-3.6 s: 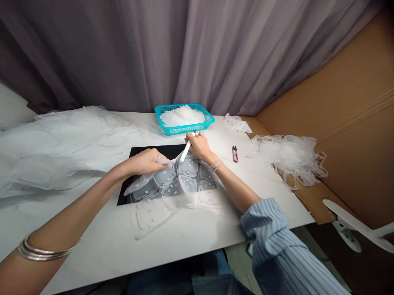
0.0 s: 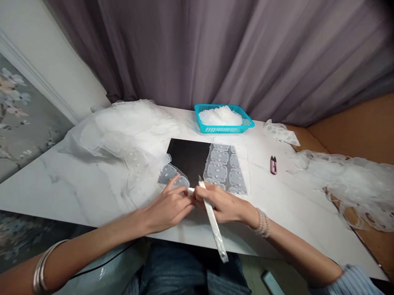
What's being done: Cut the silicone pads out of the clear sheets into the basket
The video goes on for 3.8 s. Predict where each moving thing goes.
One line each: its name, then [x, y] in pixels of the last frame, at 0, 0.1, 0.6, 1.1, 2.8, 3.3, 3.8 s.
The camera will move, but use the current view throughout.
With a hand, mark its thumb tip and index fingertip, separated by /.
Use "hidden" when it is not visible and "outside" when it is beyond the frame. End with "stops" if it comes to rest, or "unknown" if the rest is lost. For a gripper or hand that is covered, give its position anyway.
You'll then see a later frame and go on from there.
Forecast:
white craft knife: [213, 220] [215, 221] [215, 210] [183, 164] [245, 191] [248, 207] [281, 177]
clear silicone sheet of pads: [225, 169] [225, 169] [226, 169] [226, 169] [220, 175] [208, 182] [205, 168]
clear silicone sheet of pads: [151, 179] [152, 179] [149, 187] [153, 199] hidden hidden hidden
left hand: [189, 203]/[192, 208] [186, 201]/[191, 209] [184, 244]/[192, 233] [129, 165]/[120, 160] unknown
right hand: [201, 206]/[205, 206] [204, 207]/[208, 209] [199, 193]/[208, 191] [179, 163]/[185, 161] [239, 184]/[250, 188] [227, 192]/[238, 200] [262, 157]/[249, 161]

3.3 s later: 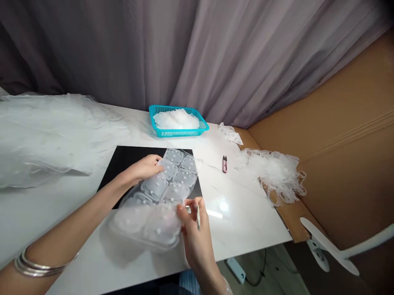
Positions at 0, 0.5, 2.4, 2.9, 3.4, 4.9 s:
white craft knife: [198, 216] [225, 179] hidden [223, 135] [254, 159] [198, 183]
clear silicone sheet of pads: [160, 195] [159, 178] [138, 179] stops
translucent silicone pad: hidden [185, 167] [179, 175] stops
translucent silicone pad: hidden [169, 178] [159, 181] stops
translucent silicone pad: hidden [152, 190] [130, 191] stops
left hand: [167, 167]/[164, 166] [160, 163]/[158, 152] outside outside outside [171, 203]/[178, 184]
right hand: [177, 206]/[190, 209] [209, 162]/[201, 166] unknown

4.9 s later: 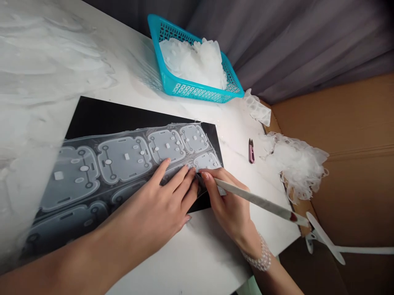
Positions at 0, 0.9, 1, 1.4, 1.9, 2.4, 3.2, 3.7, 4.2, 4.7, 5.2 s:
white craft knife: [252, 197] [211, 236] [209, 237] [275, 192] [298, 167] [368, 246] [263, 216] [285, 232] [314, 252] [337, 256] [303, 160]
clear silicone sheet of pads: [129, 176] [130, 176] [128, 176] [131, 175] [134, 172] [138, 169] [136, 173] stops
translucent silicone pad: [206, 162] [206, 162] [208, 163] [218, 162] [247, 159] [193, 187] [191, 181] [200, 179] [215, 189] [213, 188] [232, 129]
left hand: [192, 211]/[200, 180] [188, 207]/[194, 182] [189, 207]/[194, 182] [187, 210]/[193, 182] [188, 211]/[196, 186] [213, 167]/[215, 173] [214, 170]/[210, 168] [215, 166]/[217, 166] [221, 174]/[238, 174] [219, 167]/[229, 162] [191, 145]/[193, 137]
right hand: [206, 176]/[198, 176] [202, 186]/[195, 174] [202, 186]/[195, 171] [244, 166]/[236, 156] [276, 156]/[272, 154] [266, 165]/[255, 180] [223, 165]/[245, 180] [234, 166]/[258, 185] [242, 185]/[278, 216] [241, 177]/[272, 199] [261, 116]/[277, 136]

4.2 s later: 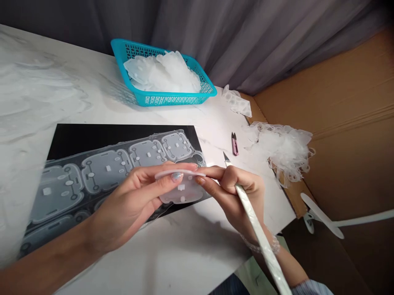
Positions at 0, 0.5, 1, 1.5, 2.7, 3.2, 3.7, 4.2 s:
white craft knife: [256, 225] [274, 225] [258, 147] hidden [211, 186] [203, 191] [176, 240] [200, 223]
translucent silicone pad: [181, 186] [181, 185] [201, 128] hidden hidden hidden hidden hidden
translucent silicone pad: [157, 181] [157, 181] [157, 181] [164, 187] [164, 167] [164, 167] [164, 167] [166, 164]
left hand: [180, 172]/[194, 170] [178, 166]/[189, 160] [157, 151]/[164, 143] [153, 206]/[165, 192] [147, 208]/[163, 183] [145, 210]/[162, 185] [146, 209]/[161, 187] [139, 210]/[161, 186]
right hand: [200, 179]/[235, 201] [199, 172]/[232, 186] [216, 114]/[238, 128] unknown

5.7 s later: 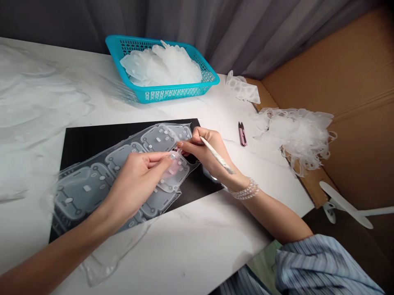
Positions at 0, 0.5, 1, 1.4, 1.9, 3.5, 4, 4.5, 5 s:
white craft knife: [215, 153] [209, 154] [242, 206] [251, 189] [193, 39] [169, 264] [228, 234] [206, 244] [220, 173]
clear silicone sheet of pads: [129, 176] [150, 173] [144, 186] [144, 186] [134, 173] hidden [145, 176] [143, 177] [141, 178]
translucent silicone pad: [172, 171] [107, 151] [143, 162] [155, 151] [170, 62] hidden hidden hidden hidden
translucent silicone pad: [154, 199] [154, 199] [154, 199] [154, 199] [166, 178] [158, 181] [165, 174] [162, 179] [165, 187]
left hand: [178, 154]/[177, 153] [95, 136]/[105, 138] [120, 139]/[135, 147] [118, 138]/[133, 130] [169, 192]/[182, 181] unknown
right hand: [176, 142]/[200, 144] [190, 137]/[206, 142] [172, 158]/[215, 166] [180, 146]/[219, 158] [181, 28]/[196, 44] [156, 213]/[148, 208] [178, 189]/[163, 179] [167, 207]/[142, 202] [188, 150]/[186, 154]

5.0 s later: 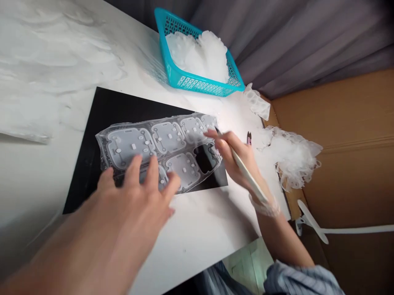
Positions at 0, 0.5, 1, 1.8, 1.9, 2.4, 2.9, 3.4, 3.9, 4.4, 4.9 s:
white craft knife: [243, 168] [210, 131] [255, 145] [200, 173] [200, 174] [199, 201] [173, 213] [243, 113] [270, 109] [293, 173] [198, 128]
clear silicone sheet of pads: [161, 156] [163, 153] [169, 136] [164, 133] [164, 133] [165, 134] [164, 134] [179, 132] [181, 131] [181, 129] [177, 131]
translucent silicone pad: [182, 170] [179, 168] [166, 149] [146, 146] [146, 146] [146, 146] [150, 143] [199, 123] [205, 117] [172, 149] [173, 149]
left hand: [161, 190]/[165, 177] [145, 123]/[138, 128] [168, 147]/[171, 133] [154, 194]/[149, 165] [153, 194]/[150, 166] [151, 195]/[151, 167] [149, 195]/[149, 168] [153, 194]/[150, 164] [168, 174]/[158, 177] [182, 136]/[183, 139] [184, 133]/[181, 142]
right hand: [218, 141]/[211, 145] [196, 122]/[202, 120] [234, 119]/[225, 123] [154, 161]/[154, 168] [153, 161]/[153, 168] [156, 169]/[155, 176] [153, 178]/[138, 171] [219, 107]/[220, 103] [236, 101]/[230, 96] [223, 122]/[202, 133] [171, 123]/[189, 121]

